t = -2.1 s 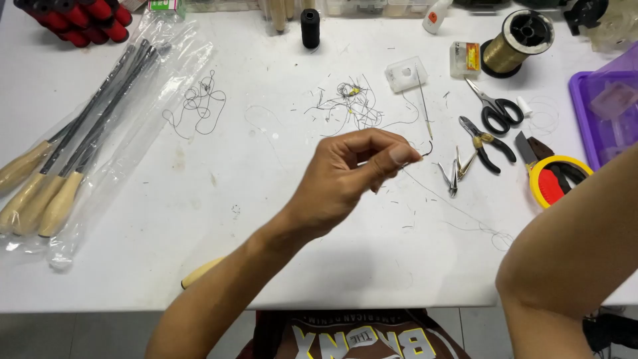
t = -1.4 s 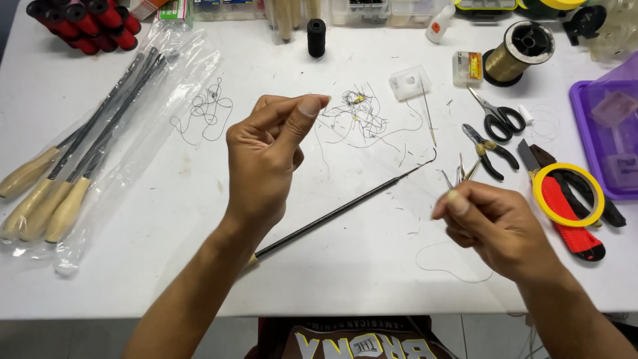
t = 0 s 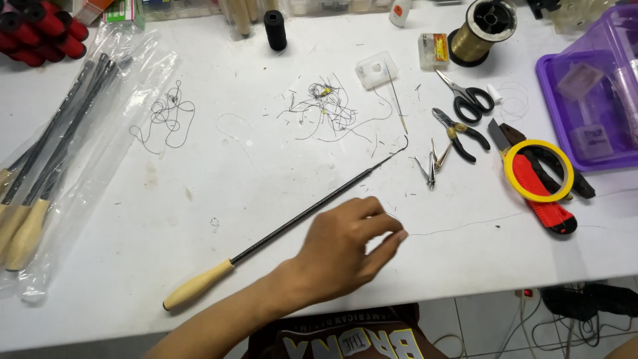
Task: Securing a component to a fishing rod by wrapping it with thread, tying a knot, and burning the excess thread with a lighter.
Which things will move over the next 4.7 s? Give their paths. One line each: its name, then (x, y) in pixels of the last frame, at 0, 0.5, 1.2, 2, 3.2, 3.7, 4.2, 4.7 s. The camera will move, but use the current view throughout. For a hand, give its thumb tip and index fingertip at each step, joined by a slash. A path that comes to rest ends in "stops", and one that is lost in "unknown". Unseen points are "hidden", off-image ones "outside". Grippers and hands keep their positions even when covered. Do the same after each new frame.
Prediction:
thin fishing line with small hook: (498, 218) (476, 201) (453, 234) (452, 233) (473, 216) stops
left hand: (403, 233)/(398, 233) (425, 241)/(431, 244) (348, 232)/(353, 215) (310, 236)/(312, 219) (354, 221)/(358, 225) (367, 231)/(372, 232) (362, 224)/(365, 229) (367, 220)/(369, 223)

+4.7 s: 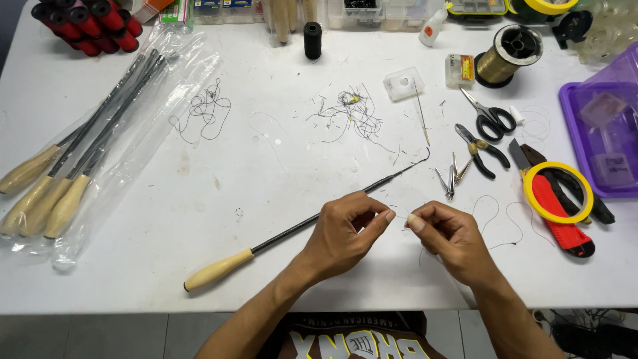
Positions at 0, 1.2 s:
thin fishing line with small hook: (493, 217) (453, 250)
left hand: (389, 212)/(391, 215) (357, 197)/(362, 187)
right hand: (415, 223)/(404, 229) (465, 193)/(458, 196)

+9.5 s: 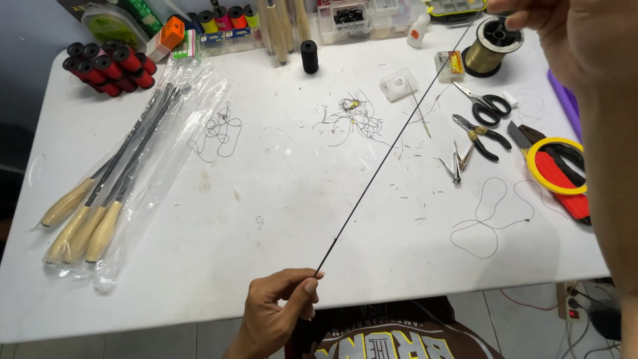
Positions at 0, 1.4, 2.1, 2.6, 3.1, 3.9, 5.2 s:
black telescopic fishing rod with wooden handle: (321, 267) (325, 264) (346, 234) (353, 229) (366, 223) (371, 197) (369, 196)
thin fishing line with small hook: (485, 221) (483, 217) (493, 191) (490, 183) (491, 179) (493, 172) (475, 183)
left hand: (312, 283)/(323, 278) (317, 282)/(326, 276) (350, 243)/(355, 229) (356, 235)/(361, 226) (366, 232)/(371, 217) (372, 204)/(376, 197) (371, 203)/(373, 192)
right hand: outside outside/(481, 8) (392, 177)/(383, 176) (394, 176)/(390, 179) (390, 190)/(385, 188) (410, 167)/(406, 167) (385, 194)/(389, 193)

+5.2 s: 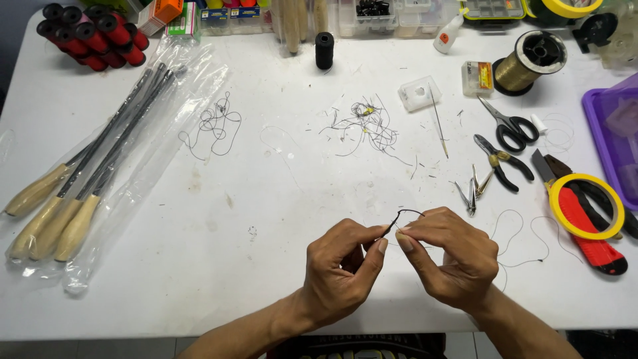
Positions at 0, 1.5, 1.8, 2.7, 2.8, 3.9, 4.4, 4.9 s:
black telescopic fishing rod with wooden handle: (382, 234) (376, 245) (378, 241) (360, 266) (361, 266) (366, 265) (374, 251) (374, 257)
thin fishing line with small hook: (510, 241) (510, 243) (510, 244) (510, 254) (512, 254) (510, 249) (516, 251) (516, 253)
left hand: (383, 242)/(387, 231) (382, 249)/(390, 223) (378, 247)/(391, 224) (378, 248)/(394, 226) (379, 247)/(396, 224) (383, 250)/(397, 232) (395, 238)/(396, 233) (393, 233)/(397, 232)
right hand: (400, 234)/(405, 234) (404, 244)/(424, 214) (408, 243)/(417, 200) (416, 246)/(397, 201) (414, 250)/(398, 197) (404, 233)/(401, 225) (404, 229)/(402, 222) (416, 230)/(412, 233)

